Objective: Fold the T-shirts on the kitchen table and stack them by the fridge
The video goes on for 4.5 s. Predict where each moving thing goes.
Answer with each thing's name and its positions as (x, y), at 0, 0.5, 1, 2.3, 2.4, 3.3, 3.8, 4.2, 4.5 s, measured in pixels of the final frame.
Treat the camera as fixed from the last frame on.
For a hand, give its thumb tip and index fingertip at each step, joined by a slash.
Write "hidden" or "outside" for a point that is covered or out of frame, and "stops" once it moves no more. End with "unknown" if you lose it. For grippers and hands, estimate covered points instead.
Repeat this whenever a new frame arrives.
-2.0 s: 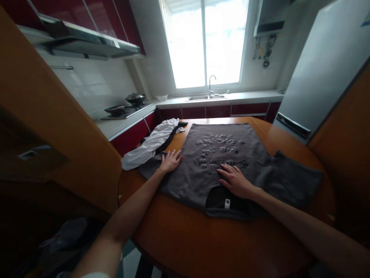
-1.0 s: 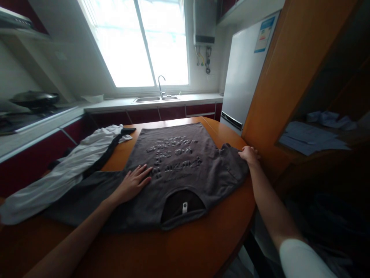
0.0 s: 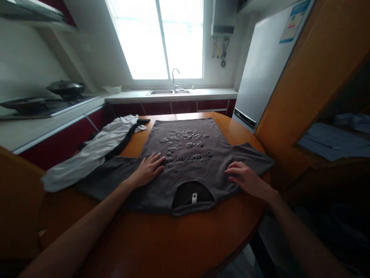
left hand: (162, 166)/(165, 157) (165, 168)/(168, 158) (182, 192)/(187, 173) (179, 180)/(180, 165) stops
right hand: (230, 174)/(225, 171) (229, 168)/(225, 165) (215, 176)/(212, 163) (189, 173)/(189, 162) (189, 173)/(189, 162) (189, 172)/(190, 161) (188, 173)/(189, 161) (187, 176)/(188, 165) (186, 175)/(188, 165)

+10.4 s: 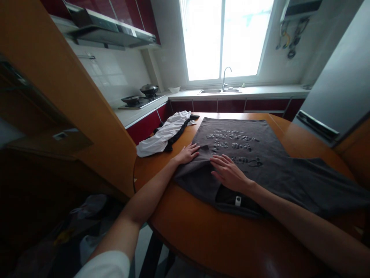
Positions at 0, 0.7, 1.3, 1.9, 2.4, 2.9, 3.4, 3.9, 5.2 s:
left hand: (199, 153)/(201, 147) (207, 160)/(210, 152) (205, 156)/(206, 148) unknown
right hand: (212, 173)/(207, 166) (211, 177)/(209, 177) (211, 177)/(210, 178) (211, 176)/(210, 178) (211, 176)/(210, 178) (211, 174)/(211, 177) (213, 174)/(211, 176) (217, 171)/(216, 173) (213, 173)/(212, 172)

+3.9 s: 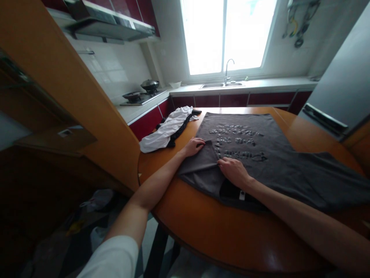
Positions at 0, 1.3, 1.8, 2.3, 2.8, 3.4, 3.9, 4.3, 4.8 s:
left hand: (203, 146)/(206, 145) (208, 157)/(213, 149) (204, 163)/(210, 156) (209, 146)/(208, 141) (202, 144)/(199, 138) (212, 153)/(209, 145) (208, 149)/(200, 142) (215, 153)/(214, 146) (215, 155)/(215, 146)

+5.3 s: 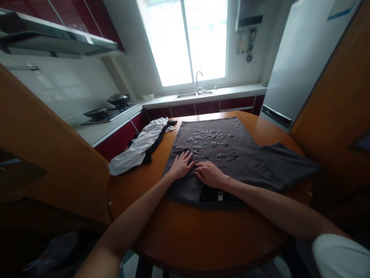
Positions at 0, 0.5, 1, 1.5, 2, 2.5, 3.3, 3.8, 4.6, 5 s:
left hand: (194, 162)/(192, 154) (194, 162)/(193, 153) (194, 161)/(193, 153) (193, 160)/(192, 152) (193, 160)/(192, 152) (193, 160)/(192, 152) (193, 161)/(192, 153) (223, 168)/(228, 163) (229, 147)/(230, 148) (240, 144)/(237, 144)
right hand: (196, 173)/(195, 174) (212, 149)/(210, 149) (281, 147)/(279, 146) (302, 160)/(305, 156) (293, 145)/(291, 138) (238, 152)/(235, 149) (248, 143)/(249, 145) (248, 138)/(249, 144) (250, 145)/(248, 143) (250, 145)/(247, 144)

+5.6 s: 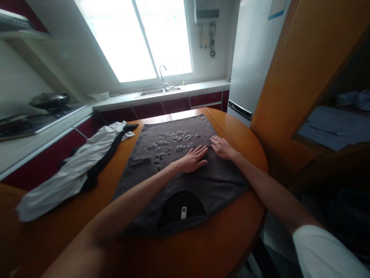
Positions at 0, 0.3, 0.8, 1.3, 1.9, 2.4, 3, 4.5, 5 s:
left hand: (207, 162)/(209, 150) (167, 161)/(167, 151) (153, 173)/(151, 163) (152, 172)/(151, 162) (151, 172)/(151, 162) (152, 172)/(151, 162) (152, 171)/(151, 162) (165, 184)/(169, 170) (166, 185)/(171, 172)
right hand: (211, 145)/(209, 140) (210, 147)/(212, 138) (206, 153)/(205, 144) (237, 127)/(234, 125) (198, 176)/(205, 173) (197, 171)/(203, 172) (213, 166)/(208, 157) (201, 158)/(201, 149) (201, 158)/(201, 150)

